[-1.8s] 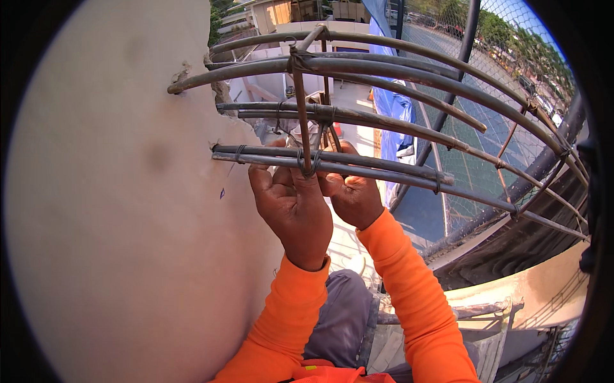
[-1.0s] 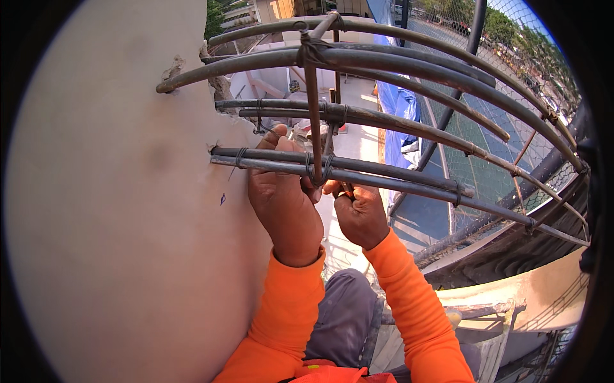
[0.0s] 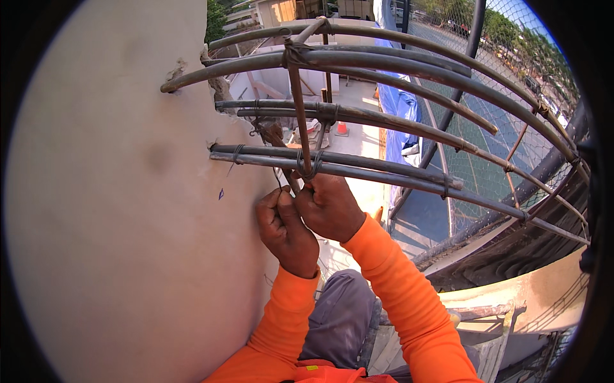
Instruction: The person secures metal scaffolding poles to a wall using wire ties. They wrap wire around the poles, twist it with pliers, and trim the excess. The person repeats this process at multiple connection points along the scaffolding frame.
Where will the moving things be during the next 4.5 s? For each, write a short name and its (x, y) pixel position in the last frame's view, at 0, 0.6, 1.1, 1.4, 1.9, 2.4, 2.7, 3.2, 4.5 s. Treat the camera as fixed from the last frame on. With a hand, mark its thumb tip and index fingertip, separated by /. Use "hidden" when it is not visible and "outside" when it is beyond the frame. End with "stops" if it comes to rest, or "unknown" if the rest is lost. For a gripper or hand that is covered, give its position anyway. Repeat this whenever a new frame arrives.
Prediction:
metal pliers with black and orange handles: (282, 156) (275, 162) (271, 164) (270, 167) (276, 162) (274, 164) (277, 171) (279, 181) (282, 168)
thin dark tie wire: (278, 180) (322, 224) (320, 235) (319, 242) (318, 254) (289, 281) (289, 281) (289, 281) hidden
left hand: (283, 197)/(286, 193) (309, 193)/(287, 197) (327, 183)/(298, 168) (305, 171)/(286, 168) (303, 167)/(289, 162) (302, 170)/(279, 166) (388, 219)/(334, 171) (326, 212)/(270, 185) (322, 179)/(302, 182)
right hand: (302, 191)/(288, 171) (290, 189)/(287, 181) (293, 231)/(288, 197) (290, 211)/(298, 191) (300, 219)/(310, 181) (283, 220)/(303, 185) (281, 229)/(287, 215) (312, 222)/(294, 238) (290, 229)/(296, 203)

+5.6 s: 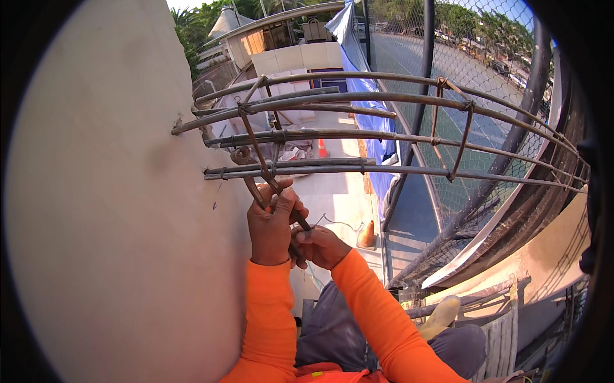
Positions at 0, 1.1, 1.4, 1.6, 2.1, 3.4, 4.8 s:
metal pliers with black and orange handles: (272, 194) (279, 206) (272, 201) (268, 195) (270, 209) (342, 301) (478, 361)
thin dark tie wire: (326, 219) (246, 179) (244, 179) (255, 199) (284, 249) (326, 270) (410, 295)
left hand: (290, 192)/(285, 182) (253, 186)/(272, 198) (259, 176)/(262, 187) (291, 180)/(265, 184) (273, 177)/(276, 182) (295, 211)/(316, 232) (395, 251)/(399, 250)
right hand: (304, 238)/(284, 236) (310, 252)/(286, 232) (297, 241)/(280, 210) (298, 245)/(281, 212) (299, 243)/(286, 241) (358, 315)/(348, 310) (465, 365)/(470, 366)

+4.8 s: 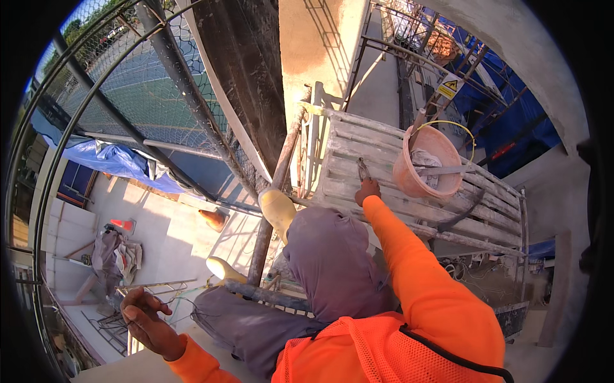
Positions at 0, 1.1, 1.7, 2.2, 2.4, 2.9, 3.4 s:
thin dark tie wire: (180, 299) (186, 352) (395, 178) (420, 223) (311, 253) hidden hidden
left hand: (123, 310)/(139, 288) (92, 365)/(78, 308) unknown
right hand: (361, 190)/(366, 183) (243, 350)/(226, 342) (425, 222)/(409, 209) (426, 235)/(421, 229) (361, 270)/(347, 263) (63, 341)/(53, 332) unknown

